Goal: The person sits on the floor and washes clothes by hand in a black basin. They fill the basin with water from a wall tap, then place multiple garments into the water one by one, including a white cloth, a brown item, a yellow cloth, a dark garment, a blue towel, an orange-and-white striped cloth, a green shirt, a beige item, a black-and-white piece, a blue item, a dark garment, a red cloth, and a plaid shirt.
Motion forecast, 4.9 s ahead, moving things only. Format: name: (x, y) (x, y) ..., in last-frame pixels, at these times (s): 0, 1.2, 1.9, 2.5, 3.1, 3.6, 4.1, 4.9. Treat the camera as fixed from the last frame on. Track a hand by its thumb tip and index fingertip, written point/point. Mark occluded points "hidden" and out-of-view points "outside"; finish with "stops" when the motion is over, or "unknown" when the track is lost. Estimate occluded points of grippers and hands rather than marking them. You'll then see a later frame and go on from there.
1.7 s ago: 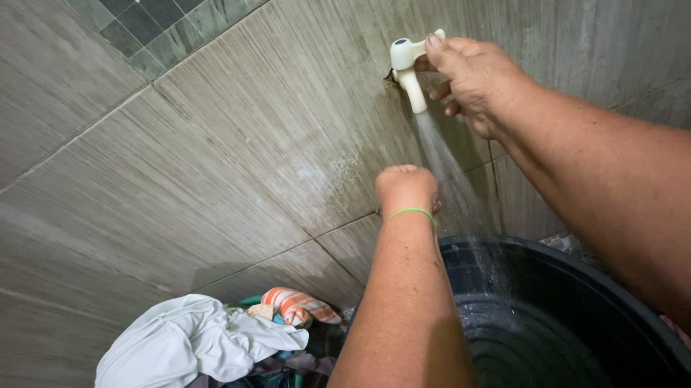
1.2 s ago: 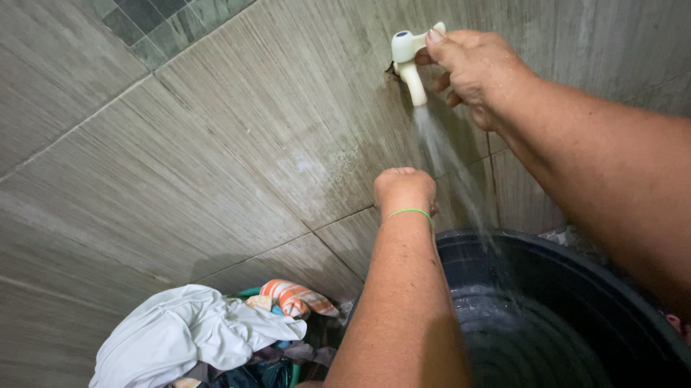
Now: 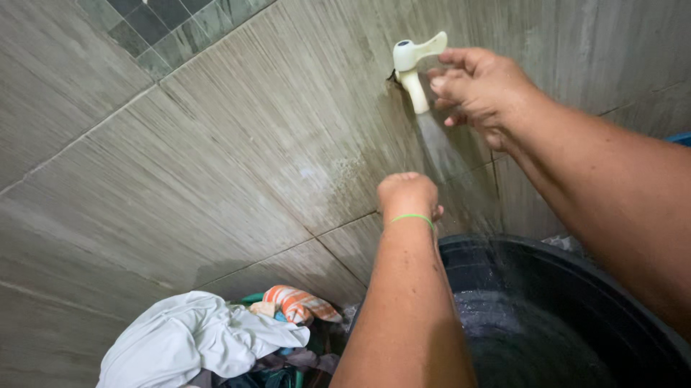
left hand: (418, 183)/(424, 182) (413, 188)/(417, 184) (414, 201)/(416, 194) (408, 203)/(410, 194) (409, 214)/(413, 202) (391, 255)/(399, 245) (381, 275)/(387, 270) (355, 297)/(353, 306)
right hand: (437, 85)/(439, 61) (426, 42)/(419, 55) (552, 277)/(555, 279) (556, 245)/(573, 237) (502, 240)/(497, 234) (487, 267)/(486, 261) (459, 278)/(457, 276) (397, 303)/(399, 305)

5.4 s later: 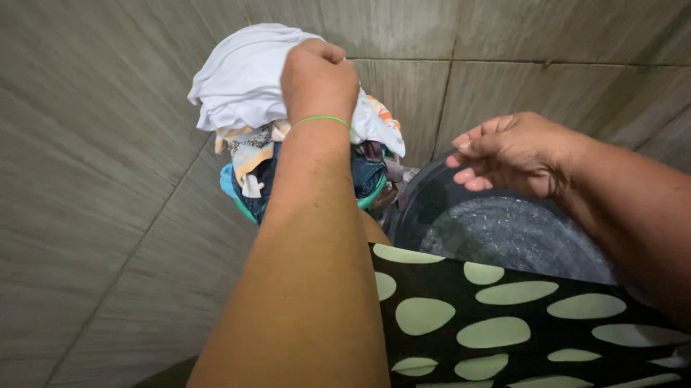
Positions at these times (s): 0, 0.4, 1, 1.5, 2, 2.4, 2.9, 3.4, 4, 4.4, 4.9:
white garment with red print: (259, 78) (282, 71) (259, 77) (316, 109) (472, 161) (578, 188) (655, 166) (635, 187) (573, 187) (645, 181) (619, 245)
left hand: (340, 66)/(340, 61) (295, 82)/(263, 67) (313, 64)/(311, 65) (451, 97)/(448, 100) (438, 145)/(425, 121) (567, 181)/(562, 150) (617, 137)/(606, 140) (627, 111)/(610, 121) (601, 101)/(582, 107) (567, 156)/(545, 120) (560, 163)/(541, 136)
right hand: (466, 146)/(457, 149) (444, 153)/(438, 156) (428, 136)/(419, 146) (437, 109)/(429, 109) (511, 102)/(499, 99) (627, 97)/(601, 106) outside outside (625, 166)/(615, 175) outside outside

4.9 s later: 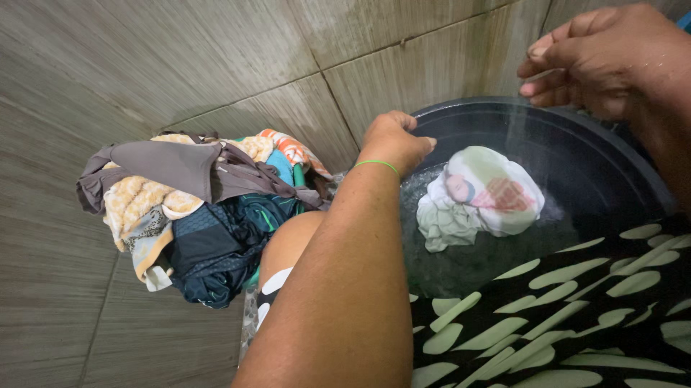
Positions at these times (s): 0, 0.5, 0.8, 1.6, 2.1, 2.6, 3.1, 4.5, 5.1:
grey-brown garment: (184, 168) (184, 168) (184, 168) (171, 149) (191, 128) (444, 186) (432, 254) stops
yellow patterned towel: (142, 210) (142, 210) (142, 210) (142, 210) (142, 210) (142, 210) (177, 166) (340, 167) (366, 151)
left hand: (431, 145)/(411, 125) (410, 132)/(392, 119) (323, 120)/(305, 112) (218, 154)/(198, 152) (298, 117)/(297, 115) (336, 144)/(330, 134) (203, 172)/(181, 165) (354, 148)/(345, 133) (336, 218)/(326, 183)
right hand: (540, 46)/(536, 50) (556, 43)/(554, 42) (504, 87)/(503, 88) (438, 152)/(432, 153) (420, 133)/(415, 140) (447, 148)/(461, 133) (446, 193)/(444, 169) (395, 162)/(381, 156) (418, 110)/(408, 115)

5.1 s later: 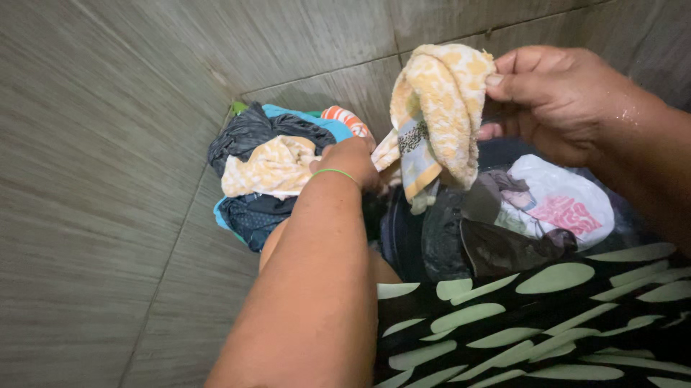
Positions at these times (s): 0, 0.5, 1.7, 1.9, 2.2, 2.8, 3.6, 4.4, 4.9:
yellow patterned towel: (437, 113) (452, 113) (519, 128) (536, 111) (436, 193) stops
dark grey heathered garment: (254, 131) (254, 131) (254, 131) (254, 131) (254, 131) (254, 131) (257, 143) (266, 142) (260, 147)
left hand: (378, 190)/(371, 154) (401, 117)/(400, 95) (439, 151)/(438, 139) (421, 107)/(416, 104) (399, 108)/(392, 94) (303, 119)/(296, 112) (254, 140)/(249, 132) (273, 109)/(259, 102) (390, 72)/(377, 68)
right hand: (491, 78)/(477, 83) (514, 97)/(504, 95) (575, 2)/(560, 27) outside/(594, 13) (581, 18)/(579, 18) (516, 113)/(514, 99) (419, 256)/(408, 238) (404, 166)/(407, 161) (377, 157)/(381, 147)

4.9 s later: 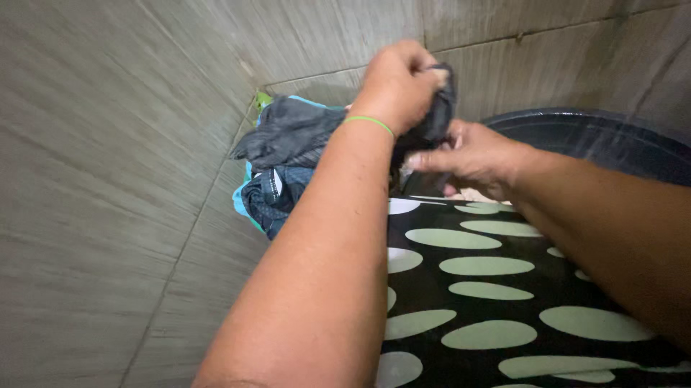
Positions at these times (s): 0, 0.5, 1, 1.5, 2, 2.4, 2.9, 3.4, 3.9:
dark grey heathered garment: (335, 127) (516, 81) (506, 133) (567, 129) (574, 207) stops
navy garment with teal trim: (275, 196) (275, 196) (275, 196) (275, 196) (275, 196) (275, 196) (272, 197) (384, 168) (480, 170)
left hand: (440, 77)/(426, 72) (467, 138)/(436, 83) (496, 110)/(488, 91) (485, 122)/(468, 109) (363, 132)/(353, 117) (358, 159)/(348, 145) (339, 167)/(329, 154) (380, 134)/(375, 121) (476, 128)/(468, 101)
right hand: (416, 159)/(419, 150) (513, 80)/(505, 88) (536, 166)/(558, 115) (583, 118)/(581, 100) (550, 136)/(558, 102) (513, 169)/(512, 142) (488, 194)/(481, 171) (449, 200)/(445, 154) (476, 152)/(475, 132)

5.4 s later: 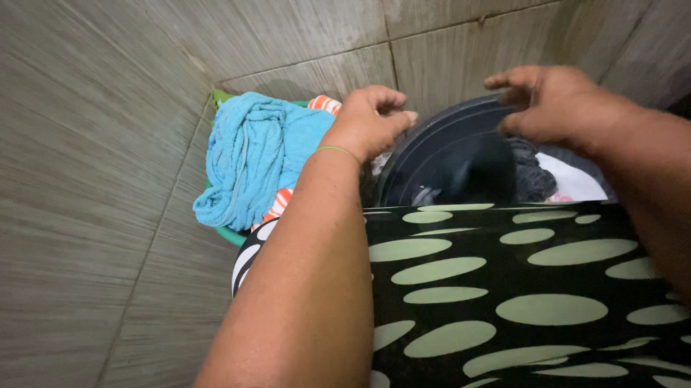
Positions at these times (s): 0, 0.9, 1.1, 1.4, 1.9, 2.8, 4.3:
light blue towel: (259, 156) (267, 132) (265, 131) (254, 139) (239, 152) (305, 145) (366, 146)
left hand: (412, 119)/(403, 103) (263, 129)/(219, 121) (262, 134)/(248, 136) (272, 122)/(263, 125) (359, 112)/(355, 114) (267, 142)/(230, 152) (346, 107)/(344, 112)
right hand: (506, 128)/(491, 83) (461, 151)/(460, 136) (459, 151)/(456, 138) (455, 152)/(453, 138) (427, 162)/(426, 114) (426, 99)/(420, 92) (452, 119)/(446, 97)

